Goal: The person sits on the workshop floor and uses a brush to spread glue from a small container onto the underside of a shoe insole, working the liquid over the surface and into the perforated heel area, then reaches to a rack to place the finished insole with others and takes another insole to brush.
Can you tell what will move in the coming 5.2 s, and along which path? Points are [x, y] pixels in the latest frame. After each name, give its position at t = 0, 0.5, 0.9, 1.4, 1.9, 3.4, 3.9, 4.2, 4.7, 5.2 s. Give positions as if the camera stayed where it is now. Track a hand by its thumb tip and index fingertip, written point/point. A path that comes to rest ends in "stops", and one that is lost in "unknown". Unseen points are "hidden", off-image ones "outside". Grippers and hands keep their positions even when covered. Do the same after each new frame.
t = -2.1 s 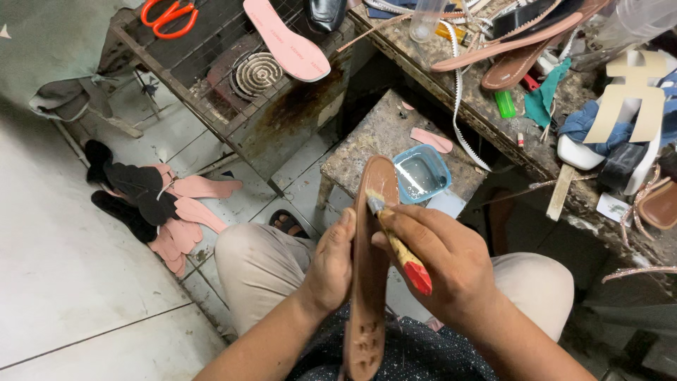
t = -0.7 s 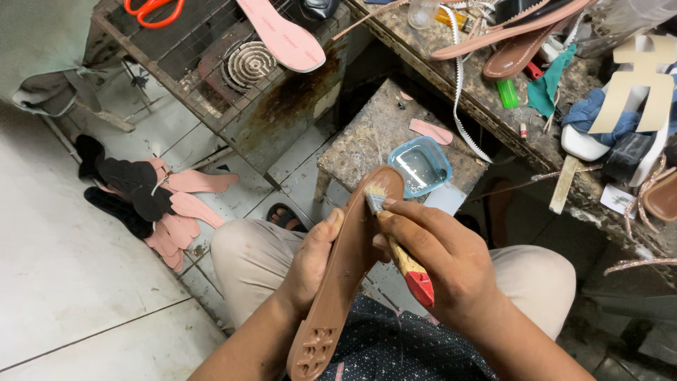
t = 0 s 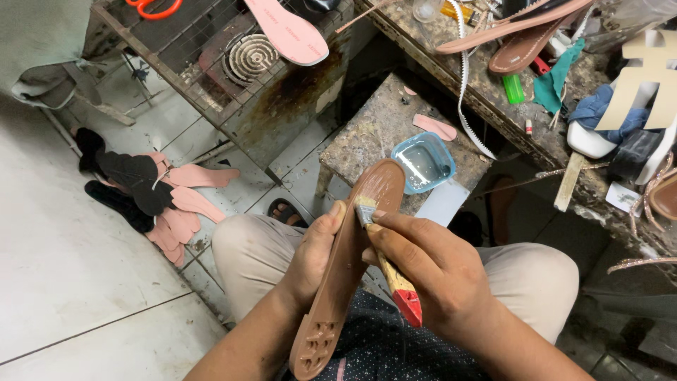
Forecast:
brown rubber shoe sole: [347, 265] [346, 265] [347, 265] [350, 263] [329, 240] [359, 241] [361, 243] [361, 243] [361, 239] [362, 235]
wooden brush with red tip: [391, 267] [384, 281] [379, 295] [482, 200] [438, 158] [418, 262] [422, 251] [414, 258] [405, 265] [400, 277]
left hand: [330, 208]/[375, 212] [330, 205]/[375, 213] [330, 201]/[379, 211] [315, 218]/[373, 214] [292, 262]/[337, 249] [316, 257]/[354, 213] [322, 259]/[357, 218] [323, 259]/[358, 216] [325, 250]/[359, 209] [325, 244]/[360, 203]
right hand: [367, 261]/[376, 228] [361, 274]/[367, 241] [356, 286]/[359, 254] [444, 200]/[449, 191] [423, 167]/[431, 161] [391, 264]/[396, 235] [394, 247]/[402, 222] [386, 256]/[393, 226] [381, 263]/[386, 232] [379, 278]/[378, 242]

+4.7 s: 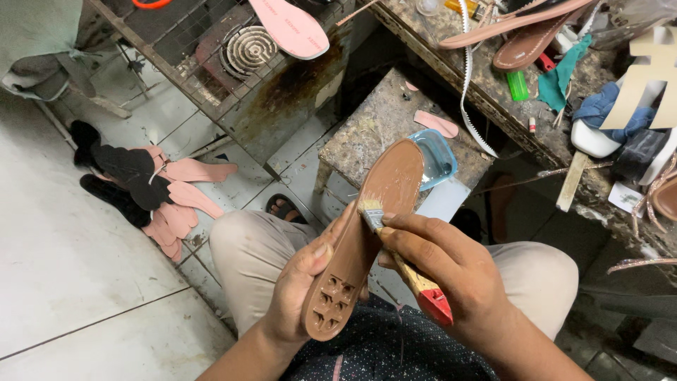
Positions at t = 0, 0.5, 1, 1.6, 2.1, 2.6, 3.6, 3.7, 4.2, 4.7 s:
brown rubber shoe sole: [361, 238] [362, 234] [368, 227] [369, 221] [339, 207] [335, 196] [394, 204] stops
wooden brush with red tip: [406, 266] [401, 278] [392, 295] [383, 316] [461, 181] [436, 158] [415, 309] [440, 302] [438, 284] [408, 311]
left hand: [325, 249]/[359, 207] [324, 243]/[360, 201] [325, 239]/[366, 195] [327, 233]/[364, 192] [309, 205]/[336, 185] [340, 235]/[313, 190] [388, 274]/[353, 213] [388, 272]/[354, 214] stops
right hand: [381, 264]/[386, 232] [379, 279]/[379, 243] [378, 295]/[373, 261] [363, 315]/[359, 280] [437, 190]/[441, 178] [419, 169]/[429, 163] [395, 290]/[405, 273] [410, 276]/[424, 259] [411, 268]/[422, 248] [384, 289]/[393, 272]

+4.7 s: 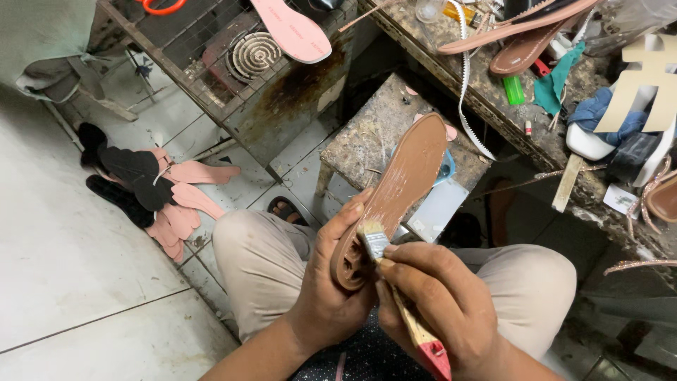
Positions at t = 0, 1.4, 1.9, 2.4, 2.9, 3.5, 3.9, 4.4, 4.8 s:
brown rubber shoe sole: [392, 200] [395, 204] [395, 204] [396, 207] [398, 214] [405, 245] [405, 243] [393, 247] [387, 249]
wooden brush with red tip: [404, 303] [420, 292] [412, 300] [406, 311] [395, 317] [438, 307] [433, 301] [419, 304] [420, 312]
left hand: [386, 272]/[356, 212] [381, 270]/[363, 208] [380, 269]/[362, 207] [386, 271]/[364, 203] [389, 275]/[369, 203] [383, 291]/[377, 212] [383, 297]/[382, 220] [379, 295]/[382, 220] [376, 292]/[382, 219]
right hand: [381, 282]/[389, 265] [392, 275]/[399, 253] [387, 288]/[388, 261] [380, 297]/[381, 270] [371, 299]/[374, 280] [406, 298]/[412, 269] [401, 289]/[412, 267] [392, 294]/[395, 267] [394, 309]/[392, 279]

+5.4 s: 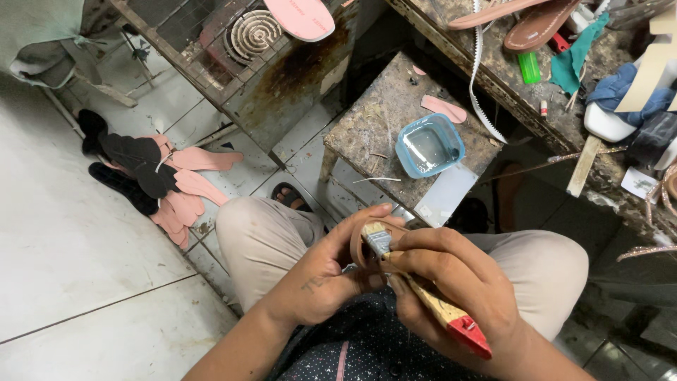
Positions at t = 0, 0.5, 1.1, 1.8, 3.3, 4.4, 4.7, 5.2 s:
brown rubber shoe sole: [394, 233] [390, 234] [362, 226] [400, 237] [380, 220] [352, 237] [344, 247] [335, 259]
wooden brush with red tip: [425, 290] [427, 291] [451, 165] [498, 220] [438, 270] [443, 204] [437, 213] [425, 225]
left hand: [383, 283]/[390, 208] [378, 275]/[383, 204] [332, 238]/[314, 172] [365, 244]/[356, 175] [380, 249]/[377, 177] [348, 172]/[378, 136] [349, 177]/[376, 142] [347, 173]/[381, 149]
right hand: [395, 279]/[397, 255] [407, 293]/[398, 264] [442, 171]/[439, 156] [463, 229]/[468, 204] [404, 252]/[409, 233] [411, 194]/[424, 166] [406, 199]/[418, 175] [393, 214]/[401, 189]

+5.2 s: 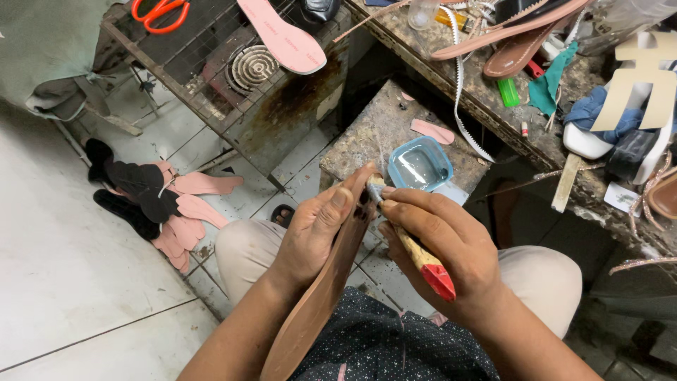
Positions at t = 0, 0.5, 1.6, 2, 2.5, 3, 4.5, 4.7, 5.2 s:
brown rubber shoe sole: [330, 278] [322, 284] [297, 294] [298, 288] [326, 282] [318, 290] [308, 296] stops
wooden brush with red tip: [414, 242] [424, 241] [438, 154] [456, 174] [411, 254] [418, 256] [426, 254] [421, 254] [414, 263]
left hand: [339, 194]/[372, 171] [340, 198]/[376, 183] [312, 208]/[347, 218] [311, 202]/[351, 208] [331, 186]/[366, 186] [335, 200]/[370, 192] [341, 205]/[379, 202] [344, 208]/[380, 202] [347, 208]/[380, 203]
right hand: [383, 232]/[389, 208] [395, 232]/[399, 211] [424, 167]/[432, 162] [440, 177]/[447, 167] [380, 257]/[389, 236] [387, 266]/[390, 240] [400, 248]/[410, 229] [394, 251]/[404, 231] [389, 256]/[393, 235]

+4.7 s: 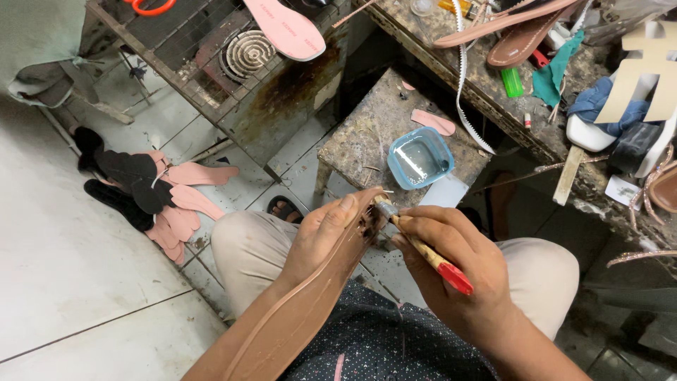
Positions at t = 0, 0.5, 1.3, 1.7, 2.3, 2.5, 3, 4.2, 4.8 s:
brown rubber shoe sole: [310, 291] [308, 293] [312, 294] [310, 294] [305, 291] [304, 277] [310, 257] [344, 233] [332, 247]
wooden brush with red tip: [423, 248] [416, 256] [399, 271] [394, 279] [377, 328] [428, 283] [375, 286] [437, 215] [446, 203]
left hand: [344, 200]/[381, 194] [346, 200]/[380, 195] [347, 195]/[379, 198] [347, 196]/[377, 197] [345, 192]/[372, 197] [341, 189]/[368, 206] [333, 172]/[367, 186] [297, 189]/[368, 175] [275, 204]/[373, 193]
right hand: [396, 244]/[406, 224] [390, 250]/[395, 228] [379, 268]/[379, 241] [377, 279]/[373, 251] [359, 326]/[356, 301] [387, 287]/[391, 267] [355, 295]/[353, 276] [410, 217]/[413, 201] [437, 197]/[446, 190]

